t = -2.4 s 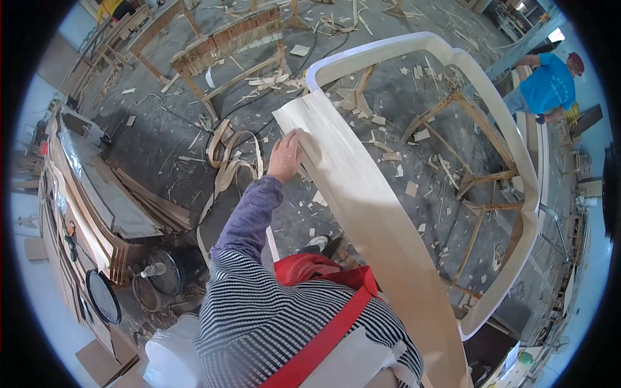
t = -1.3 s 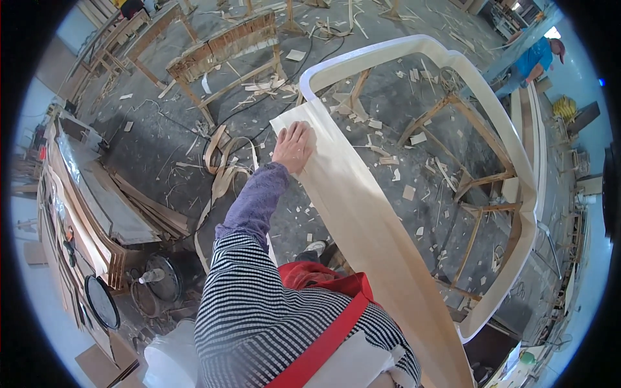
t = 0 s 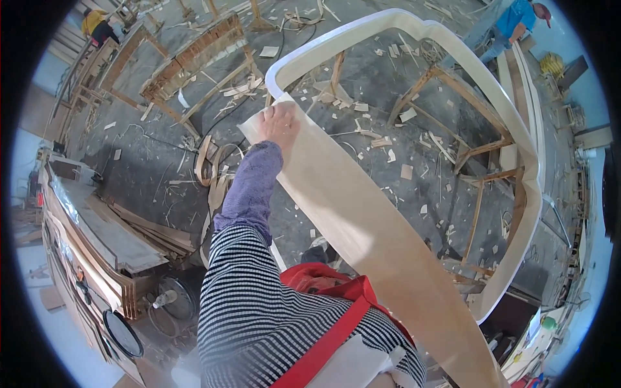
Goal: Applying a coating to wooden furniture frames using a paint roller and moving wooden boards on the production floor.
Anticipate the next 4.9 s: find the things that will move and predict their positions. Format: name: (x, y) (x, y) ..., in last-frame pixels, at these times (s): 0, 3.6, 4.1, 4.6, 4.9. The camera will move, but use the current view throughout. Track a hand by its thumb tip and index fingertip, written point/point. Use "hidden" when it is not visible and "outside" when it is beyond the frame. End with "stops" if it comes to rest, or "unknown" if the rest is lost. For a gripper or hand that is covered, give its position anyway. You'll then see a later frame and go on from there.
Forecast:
long pale wood veneer sheet: (369, 231) (368, 226) (366, 215) stops
left hand: (296, 123)/(292, 107) (256, 133)/(255, 138) (259, 134)/(255, 135) (258, 125)/(256, 124) (258, 126)/(256, 124)

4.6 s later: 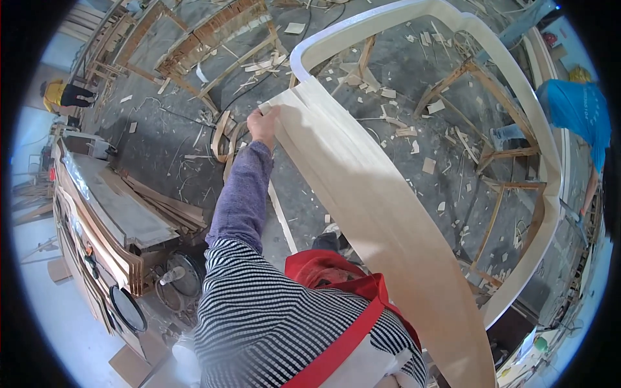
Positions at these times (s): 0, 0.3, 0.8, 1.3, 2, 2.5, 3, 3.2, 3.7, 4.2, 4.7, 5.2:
long pale wood veneer sheet: (384, 215) (384, 215) (381, 217) (379, 215) (383, 227) (382, 235) (381, 237) (382, 237) (386, 233) (394, 239) (395, 247) (395, 248)
left hand: (278, 108)/(276, 107) (279, 109)/(276, 107) (278, 109)/(276, 108) (276, 112)/(271, 107) (315, 116)/(314, 94) (316, 116)/(308, 92) (320, 111)/(319, 91) (322, 111)/(320, 93) (310, 117)/(305, 93) (307, 141)/(298, 117) (293, 163)/(290, 162) (299, 168)/(301, 168)

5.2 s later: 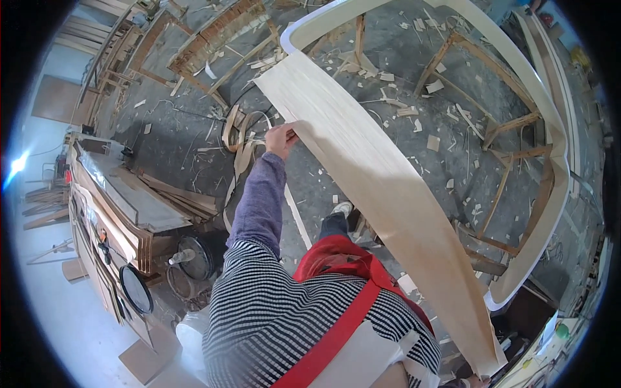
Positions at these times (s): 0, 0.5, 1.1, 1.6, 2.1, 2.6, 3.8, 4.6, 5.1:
long pale wood veneer sheet: (390, 194) (392, 192) (398, 201) (395, 211) (423, 235) (432, 257) (494, 314) (493, 321) (490, 334)
left hand: (291, 123)/(294, 124) (297, 124)/(297, 125) (308, 132)/(296, 118) (348, 193)/(335, 173) (377, 221)/(377, 223) (430, 295)/(437, 288) (489, 335)/(490, 325) (502, 342)/(507, 332) (503, 344)/(506, 336)
right hand: (492, 376)/(495, 372) (498, 367)/(501, 364) (505, 372)/(508, 371) (493, 368)/(496, 359) (490, 354)/(494, 344) (487, 346)/(489, 338) (494, 366)/(493, 357) (488, 320)/(490, 312) (520, 336)/(522, 332)

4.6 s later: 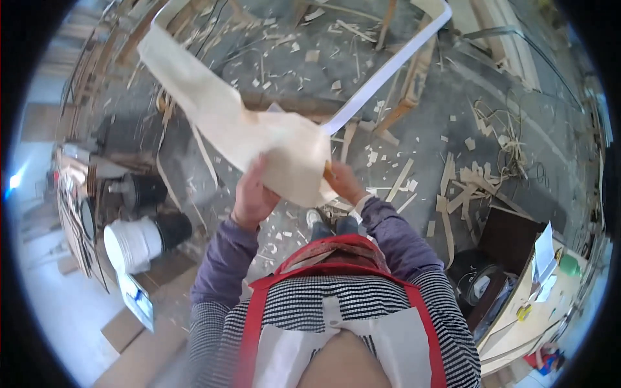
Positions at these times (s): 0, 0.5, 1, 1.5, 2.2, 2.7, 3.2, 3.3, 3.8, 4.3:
long pale wood veneer sheet: (228, 121) (226, 139) (221, 131) (242, 144) (242, 137) (238, 126) (224, 116) (215, 116) (201, 98) (195, 94)
left hand: (258, 157)/(281, 146) (263, 163)/(282, 154) (291, 198)/(309, 193) (291, 209)/(306, 208) (293, 213)/(304, 213) (263, 182)/(273, 183) (218, 152)/(225, 152) (220, 154)/(227, 155) (234, 155)/(239, 157) (219, 140)/(219, 144)
right hand: (319, 176)/(318, 162) (405, 206)/(404, 195) (405, 259)/(408, 263) (387, 260)/(387, 267) (393, 256)/(393, 261) (385, 243)/(388, 246) (336, 193)/(343, 179) (321, 180)/(329, 166) (298, 155)/(301, 157) (305, 166)/(318, 166)

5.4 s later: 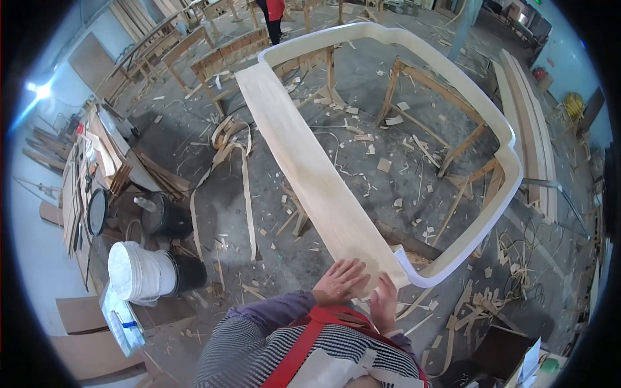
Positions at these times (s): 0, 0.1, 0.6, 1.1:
long pale wood veneer sheet: (309, 170) (309, 167) (302, 160) (283, 132)
left hand: (355, 295)/(364, 271) (353, 291)/(358, 265) (308, 194)/(300, 171) (269, 134)/(267, 118)
right hand: (374, 291)/(380, 279) (365, 287)/(369, 274) (357, 281)/(364, 266) (299, 232)/(307, 215)

